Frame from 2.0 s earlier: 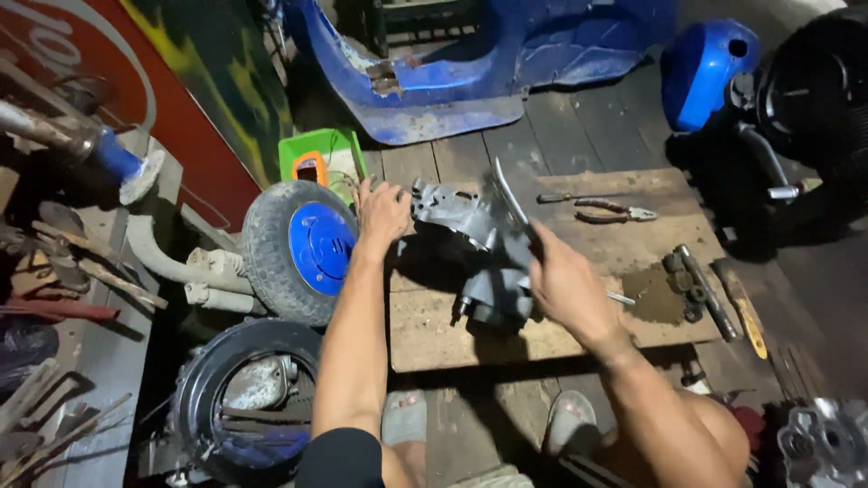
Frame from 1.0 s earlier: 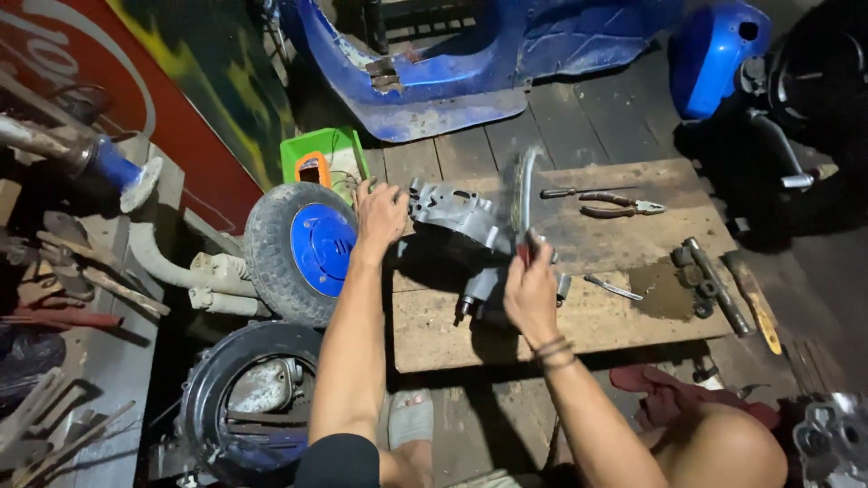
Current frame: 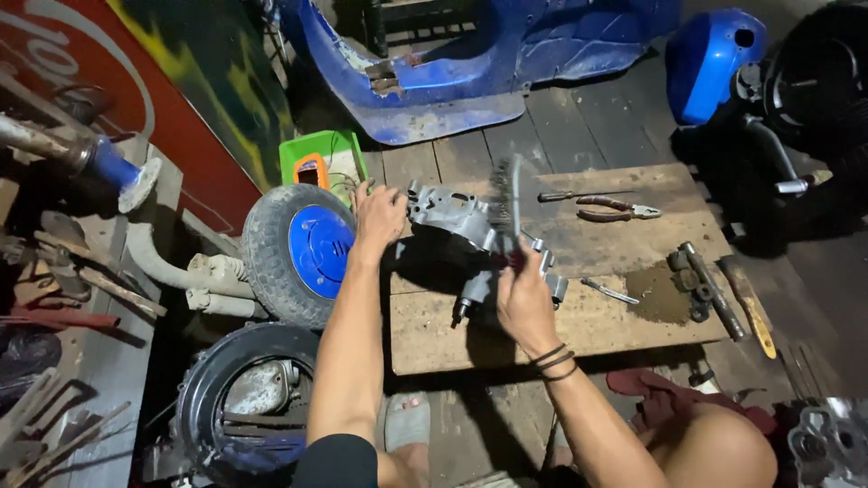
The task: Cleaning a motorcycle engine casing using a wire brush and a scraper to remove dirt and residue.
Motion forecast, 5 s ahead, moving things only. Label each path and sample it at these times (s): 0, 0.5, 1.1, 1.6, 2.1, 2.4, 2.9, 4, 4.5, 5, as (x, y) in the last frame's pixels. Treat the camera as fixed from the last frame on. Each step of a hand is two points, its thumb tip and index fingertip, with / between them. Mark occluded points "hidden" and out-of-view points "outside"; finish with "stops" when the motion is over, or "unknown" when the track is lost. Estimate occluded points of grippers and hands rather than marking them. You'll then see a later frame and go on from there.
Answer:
wire brush with red handle: (513, 217) (506, 191) (518, 224) (506, 204) (520, 203) (521, 248) (528, 196) (541, 198) (635, 171) (614, 133)
grey metal engine casing: (480, 244) (478, 244) (479, 246) (478, 246) (481, 246) (482, 247) (482, 243) (485, 249) (492, 252) (496, 257)
left hand: (404, 192)/(400, 190) (405, 198)/(397, 204) (402, 194)/(395, 203) (403, 198)/(396, 206) (406, 202)/(399, 200) (404, 196)/(399, 207) (402, 191)/(398, 206) (405, 194)/(397, 207) (409, 192)/(405, 189) (374, 208)/(360, 192)
right hand: (502, 272)/(514, 244) (493, 245)/(505, 222) (515, 274)/(525, 251) (504, 256)/(511, 229) (512, 255)/(522, 227) (511, 292)/(523, 265) (515, 244)/(529, 220) (534, 255)/(554, 224) (643, 217)/(646, 212) (610, 188)/(623, 168)

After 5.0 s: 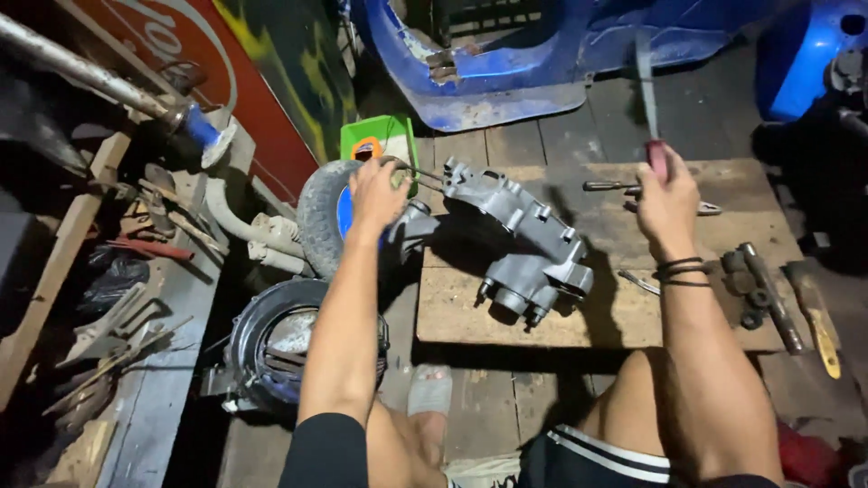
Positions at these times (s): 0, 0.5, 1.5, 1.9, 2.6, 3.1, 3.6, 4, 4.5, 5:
wire brush with red handle: (650, 111) (630, 155) (725, 157) (765, 164) (638, 184) (585, 254) (593, 260) (651, 251) (644, 205) (566, 193)
left hand: (409, 179)/(398, 165) (412, 203)/(401, 190) (431, 191)/(432, 180) (430, 202)/(421, 195) (401, 207)/(395, 184) (417, 218)/(406, 197) (424, 217)/(411, 198) (410, 218)/(412, 199) (413, 181)/(407, 177) (453, 176)/(450, 161)
right hand: (640, 168)/(659, 149) (661, 187)/(662, 180) (766, 203)/(762, 199) (708, 220)/(733, 206) (640, 238)/(651, 227) (605, 287)/(623, 287) (621, 292)/(634, 291) (677, 279)/(699, 274) (663, 238)/(682, 251) (593, 198)/(612, 205)

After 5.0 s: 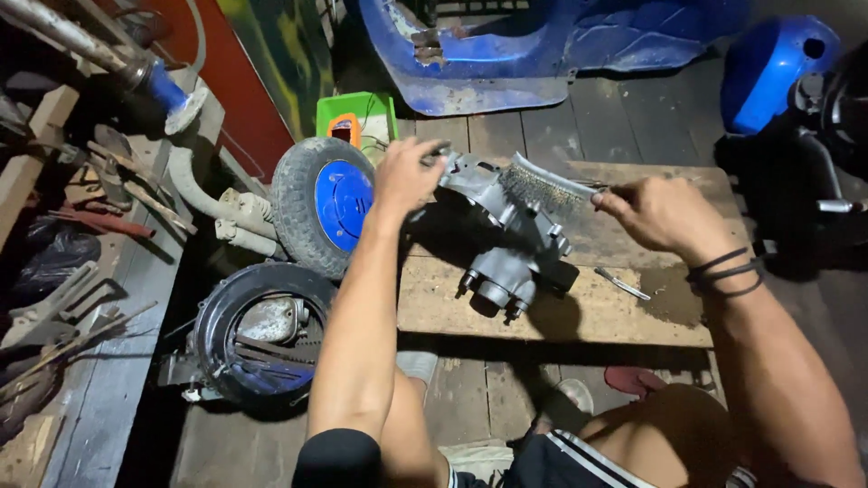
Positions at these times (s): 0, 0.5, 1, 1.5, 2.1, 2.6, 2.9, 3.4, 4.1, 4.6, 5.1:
wire brush with red handle: (563, 188) (579, 182) (569, 190) (556, 179) (530, 187) (557, 194) (533, 184) (510, 167) (538, 198) (524, 181) (521, 161)
left hand: (447, 162)/(444, 146) (456, 171)/(454, 165) (462, 172)/(459, 158) (464, 173)/(458, 157) (458, 169)/(452, 163) (458, 170)/(452, 163) (458, 169)/(451, 160) (458, 171)/(452, 163) (460, 169)/(454, 157) stops
right hand: (591, 196)/(606, 203) (597, 203)/(612, 202) (601, 211)/(618, 205) (582, 196)/(609, 194) (561, 236)/(567, 210) (592, 245)/(586, 216) (560, 227)/(555, 201) (524, 213)/(523, 181) (528, 239)/(541, 205) (502, 229)/(522, 200) (507, 218)/(524, 181)

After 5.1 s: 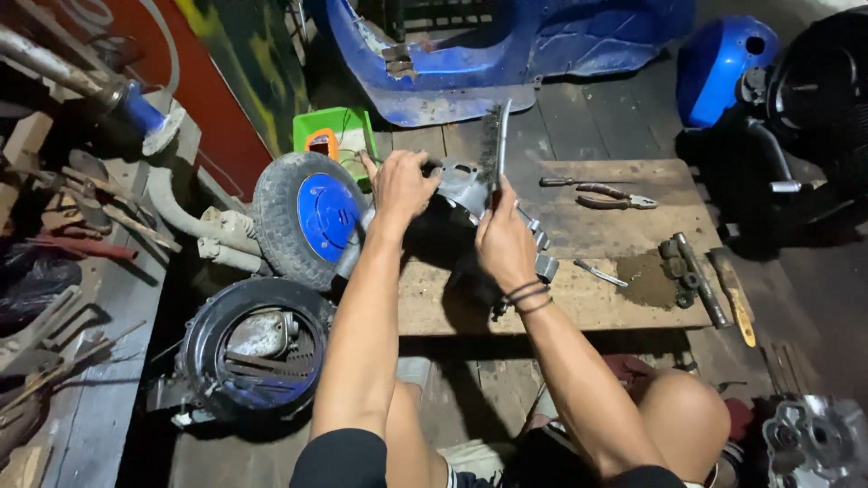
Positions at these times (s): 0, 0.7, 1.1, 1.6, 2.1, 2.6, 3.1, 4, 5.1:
wire brush with red handle: (498, 160) (494, 164) (490, 156) (503, 140) (499, 164) (512, 147) (496, 153) (502, 161) (686, 161)
grey metal engine casing: (475, 224) (475, 221) (473, 221) (477, 224) (476, 220) (479, 221) (475, 223) (479, 222) (492, 230)
left hand: (438, 173)/(431, 160) (443, 170)/(430, 164) (439, 172)/(430, 165) (443, 168)/(431, 163) (442, 171)/(432, 165) (443, 173)/(433, 163) (441, 173)/(431, 165) (443, 172)/(433, 163) (392, 221)/(377, 195)
right hand: (489, 215)/(502, 179) (493, 228)/(498, 183) (491, 225)/(494, 180) (505, 205)/(510, 161) (497, 226)/(504, 187) (505, 211)/(516, 170) (492, 217)/(500, 177) (496, 223)/(504, 189) (677, 180)/(678, 183)

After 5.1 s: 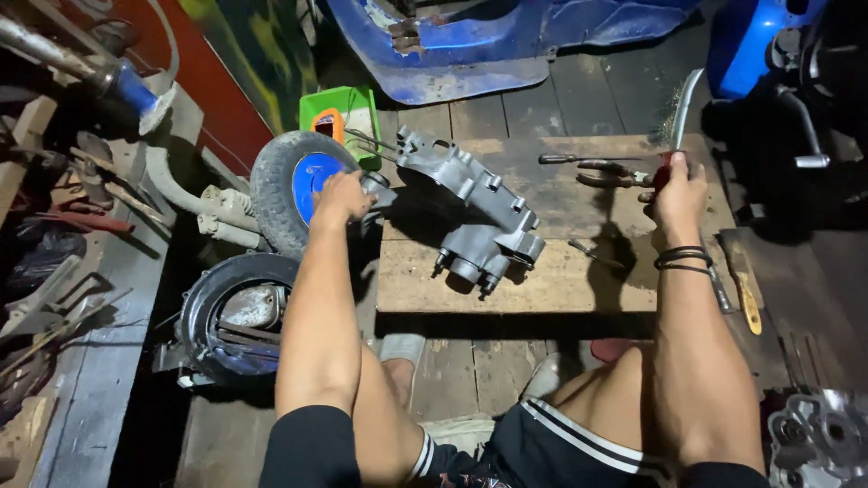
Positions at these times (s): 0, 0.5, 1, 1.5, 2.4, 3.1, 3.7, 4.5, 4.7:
wire brush with red handle: (675, 133) (667, 141) (584, 211) (522, 208) stops
grey metal engine casing: (477, 210) (477, 210) (477, 210) (477, 210) (477, 210) (479, 200) (466, 214) (463, 191) (462, 190)
thin screwdriver-like scraper: (580, 159) (580, 159) (580, 159) (580, 159) (580, 159) (603, 132) (570, 200) (482, 205) (480, 203)
left hand: (374, 199)/(361, 173) (379, 190)/(368, 170) (374, 186)/(375, 174) (363, 178)/(360, 176) (366, 151)/(359, 148) (443, 124)/(439, 117) (479, 171)/(475, 123) (455, 189)/(450, 190) (459, 184)/(450, 186)
right hand: (665, 154)/(669, 157) (663, 174)/(676, 162) (602, 241)/(601, 214) (560, 245)/(575, 240) (550, 153)/(571, 153) (591, 132)/(616, 115) (598, 226)/(599, 237) (497, 210)/(487, 199) (495, 211)/(478, 192)

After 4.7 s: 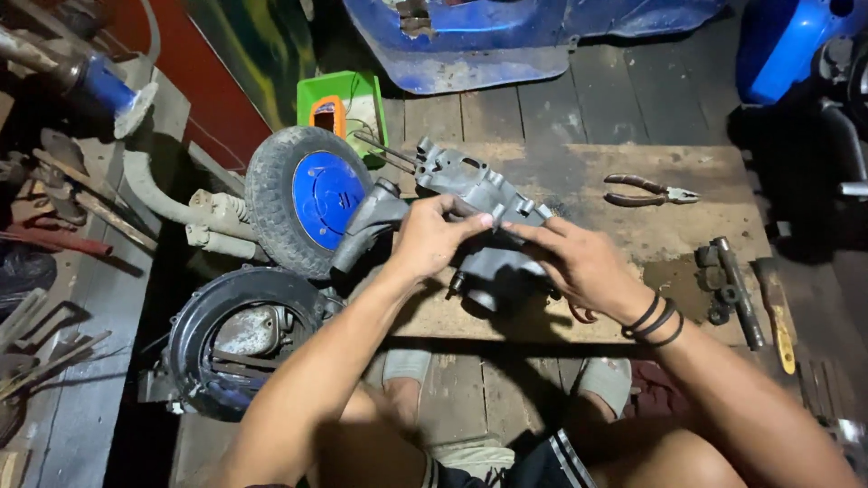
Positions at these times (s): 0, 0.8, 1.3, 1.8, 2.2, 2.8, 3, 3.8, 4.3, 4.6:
thin screwdriver-like scraper: (513, 239) (544, 224) (534, 217) (533, 217) (534, 218) (536, 214) (534, 214) (537, 220) stops
left hand: (492, 219)/(480, 218) (407, 199)/(403, 140) (405, 199)/(413, 156) (406, 197)/(412, 161) (405, 202)/(414, 158) stops
right hand: (534, 254)/(515, 231) (571, 248)/(547, 225) (567, 245)/(546, 224) (564, 245)/(542, 224) (566, 241)/(544, 225) (566, 236)/(545, 219) (566, 238)/(546, 223) (566, 246)/(550, 231) (567, 247)/(545, 226) (576, 240)/(550, 227)

